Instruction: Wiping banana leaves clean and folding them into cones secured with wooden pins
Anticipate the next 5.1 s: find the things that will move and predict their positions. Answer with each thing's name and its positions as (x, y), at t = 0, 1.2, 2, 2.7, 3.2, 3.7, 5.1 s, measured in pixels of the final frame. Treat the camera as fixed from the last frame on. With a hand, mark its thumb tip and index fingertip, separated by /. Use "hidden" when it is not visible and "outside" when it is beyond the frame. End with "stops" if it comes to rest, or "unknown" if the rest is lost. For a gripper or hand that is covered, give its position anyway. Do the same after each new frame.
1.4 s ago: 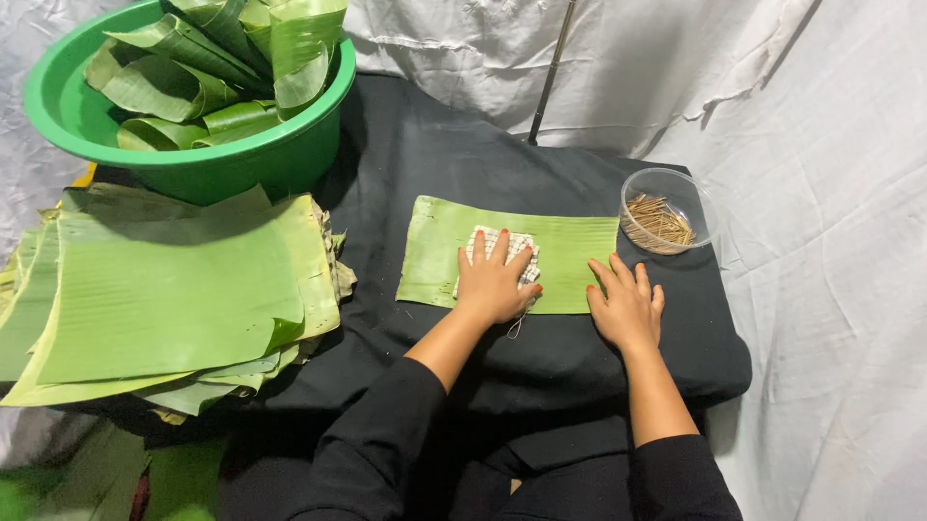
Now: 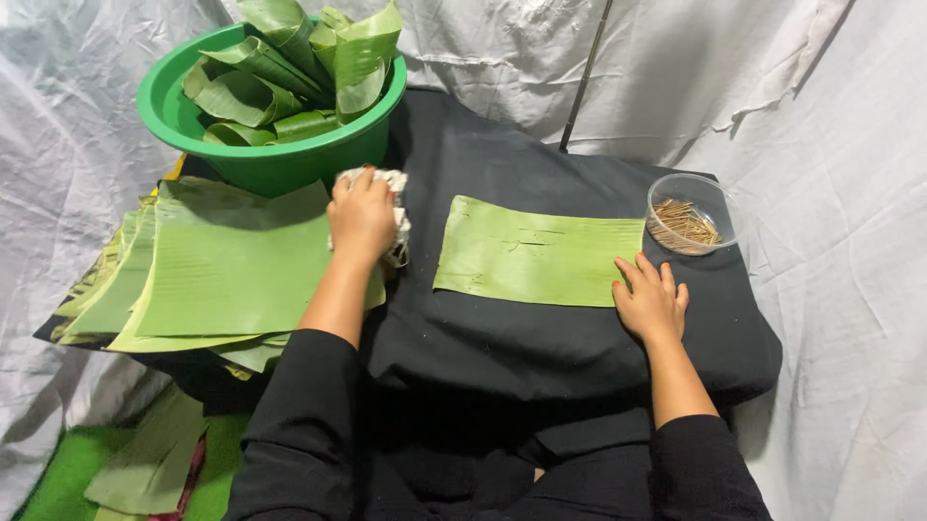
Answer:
rectangular banana leaf with slit: (540, 256) (540, 256) (540, 256) (537, 246) (546, 249) (566, 265) (537, 261)
left hand: (392, 192)/(383, 190) (454, 254)/(448, 221) (468, 290)/(458, 262) (448, 263)/(455, 261) (438, 262)/(447, 256) (436, 235)/(446, 228) (441, 207)/(444, 203)
right hand: (618, 285)/(619, 263) (623, 289)/(619, 263) (626, 289)/(625, 264) (640, 304)/(633, 288) (667, 293)/(661, 287) (706, 274)/(703, 272) (630, 265)/(630, 252)

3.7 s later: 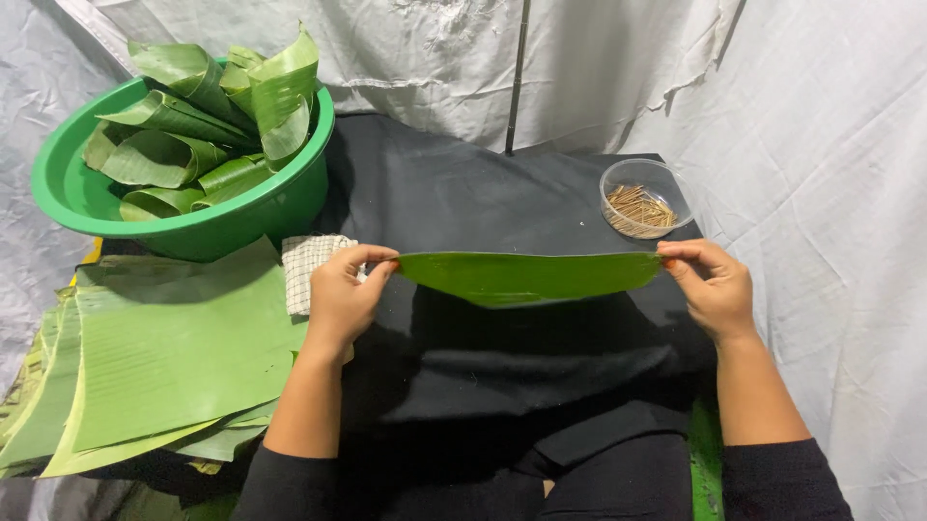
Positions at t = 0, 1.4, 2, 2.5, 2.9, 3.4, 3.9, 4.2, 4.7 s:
white checkered cloth: (313, 271) (313, 271) (313, 271) (313, 271) (313, 271) (313, 271) (317, 269) (344, 234) (499, 261)
rectangular banana leaf with slit: (527, 276) (500, 270) (504, 269) (502, 266) (495, 262) stops
left hand: (389, 267)/(398, 258) (392, 232)/(394, 226) (406, 261)/(406, 221) (403, 256)/(412, 243) (404, 258)/(408, 236) (389, 269)/(374, 230) (352, 292)/(331, 254) (368, 267)/(356, 223) (539, 286)/(520, 256)
right hand: (664, 257)/(661, 255) (591, 256)/(589, 243) (597, 248)/(591, 234) (601, 257)/(594, 259) (586, 267)/(584, 255) (571, 272)/(573, 248) stops

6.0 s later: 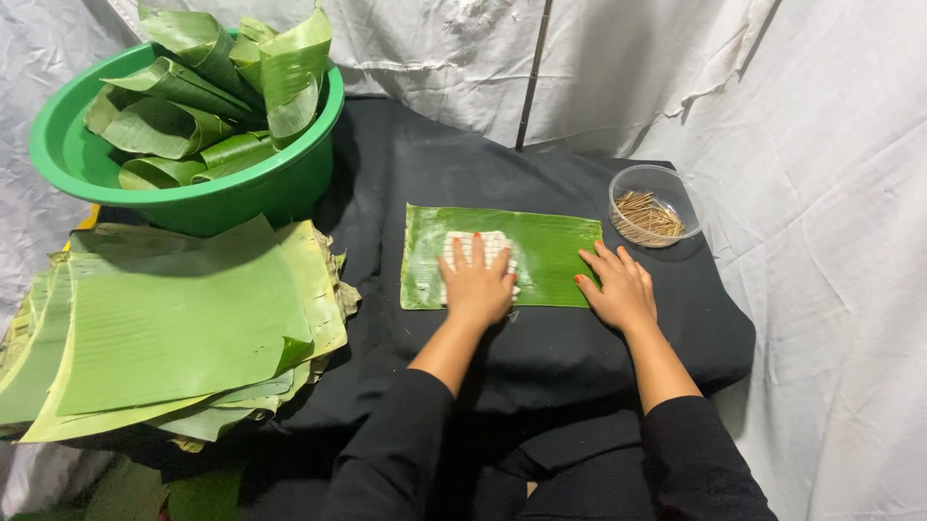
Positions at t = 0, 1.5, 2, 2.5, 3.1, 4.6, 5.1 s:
white checkered cloth: (479, 266) (488, 263) (481, 257) (425, 257) (516, 268) (495, 264) (454, 256)
left hand: (512, 274)/(505, 253) (520, 270)/(510, 248) (512, 263)/(507, 244) (458, 254)/(449, 235) (549, 279)/(543, 257) (528, 271)/(523, 252) (487, 260)/(480, 241)

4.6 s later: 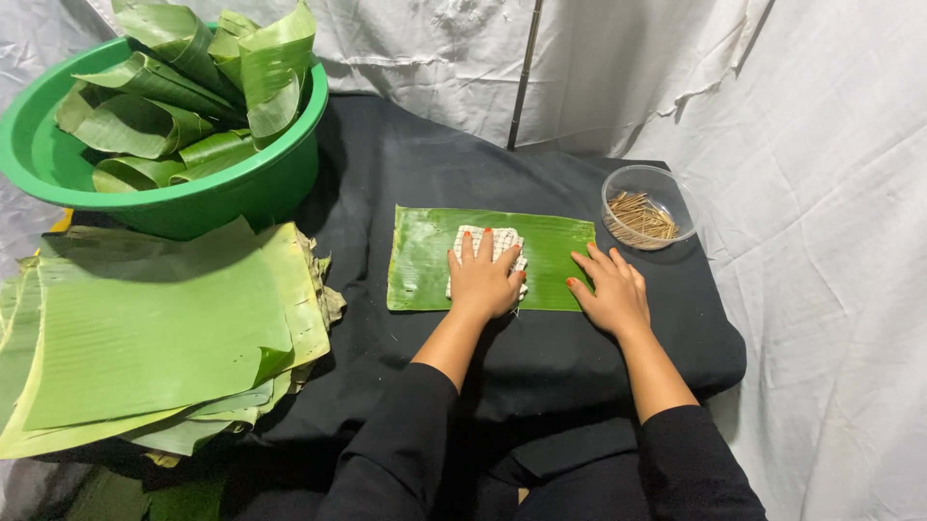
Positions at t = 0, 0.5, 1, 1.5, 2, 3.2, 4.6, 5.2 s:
white checkered cloth: (487, 265) (445, 257) (424, 257) (485, 259) (451, 257) (513, 279) (530, 270) (581, 269)
left hand: (520, 272)/(516, 252) (479, 261)/(471, 241) (456, 256)/(447, 238) (518, 269)/(514, 248) (484, 261)/(478, 243) (450, 263)/(439, 239) (442, 278)/(435, 250) (445, 281)/(427, 248)
right hand: (570, 282)/(573, 257) (572, 281)/(575, 256) (572, 282)/(573, 256) (573, 283)/(576, 257) (571, 284)/(573, 258) (573, 284)/(575, 259) (502, 277)/(509, 246) (553, 275)/(561, 246)

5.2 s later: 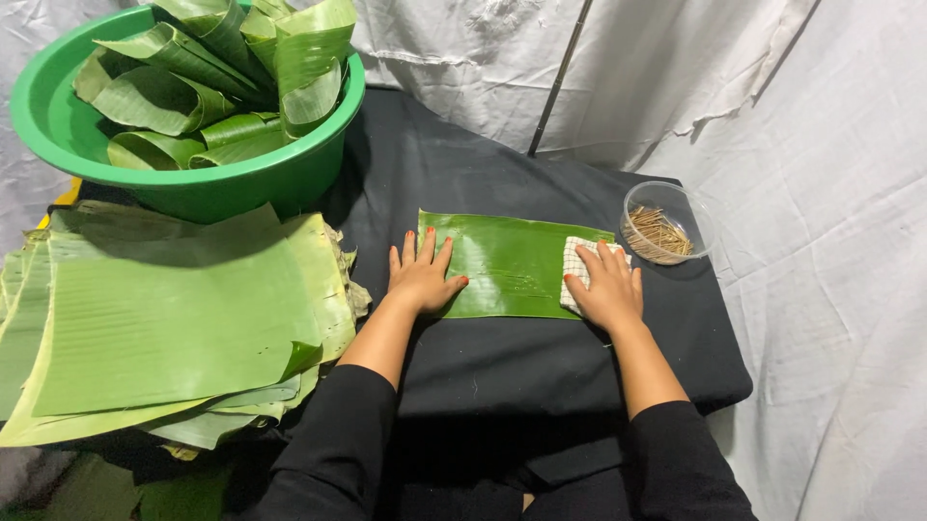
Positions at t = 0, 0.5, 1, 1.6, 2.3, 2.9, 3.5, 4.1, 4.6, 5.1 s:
white checkered cloth: (595, 274) (520, 269) (570, 265) (555, 263) (544, 264) (574, 269) (517, 271) (595, 277) (526, 266) (547, 257)
right hand: (570, 278)/(578, 250) (496, 277)/(499, 246) (547, 268)/(552, 240) (530, 267)/(537, 238) (519, 270)/(524, 240) (549, 272)/(558, 246) (496, 282)/(494, 249) (571, 283)/(577, 255) (500, 272)/(506, 243) (521, 261)/(527, 233)

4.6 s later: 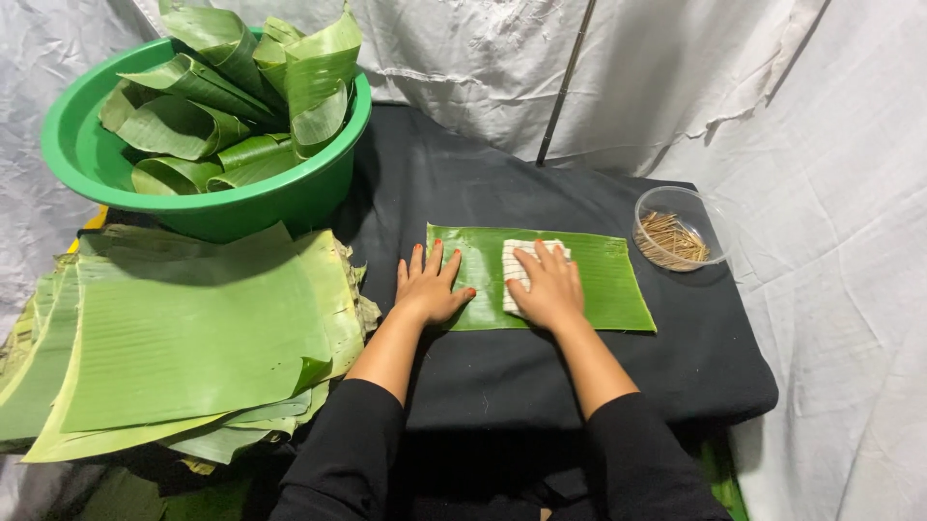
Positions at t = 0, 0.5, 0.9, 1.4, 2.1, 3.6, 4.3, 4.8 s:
white checkered cloth: (536, 275) (556, 264) (589, 268) (536, 285) (646, 304) (725, 325) stops
rectangular banana leaf with slit: (532, 279) (532, 279) (532, 279) (532, 279) (532, 279) (533, 280) (541, 266) (564, 288)
left hand: (472, 288)/(455, 254) (473, 287)/(455, 254) (473, 288)/(455, 255) (473, 290)/(456, 256) (475, 290)/(460, 257) (444, 323)/(460, 310) (460, 284)/(464, 275) (448, 255)/(459, 245)
right hand: (510, 282)/(515, 252) (532, 270)/(537, 242) (567, 270)/(575, 246) (511, 292)/(515, 262) (617, 306)/(619, 276) (642, 333)/(638, 320) (650, 325)/(646, 313) (710, 286)/(708, 281)

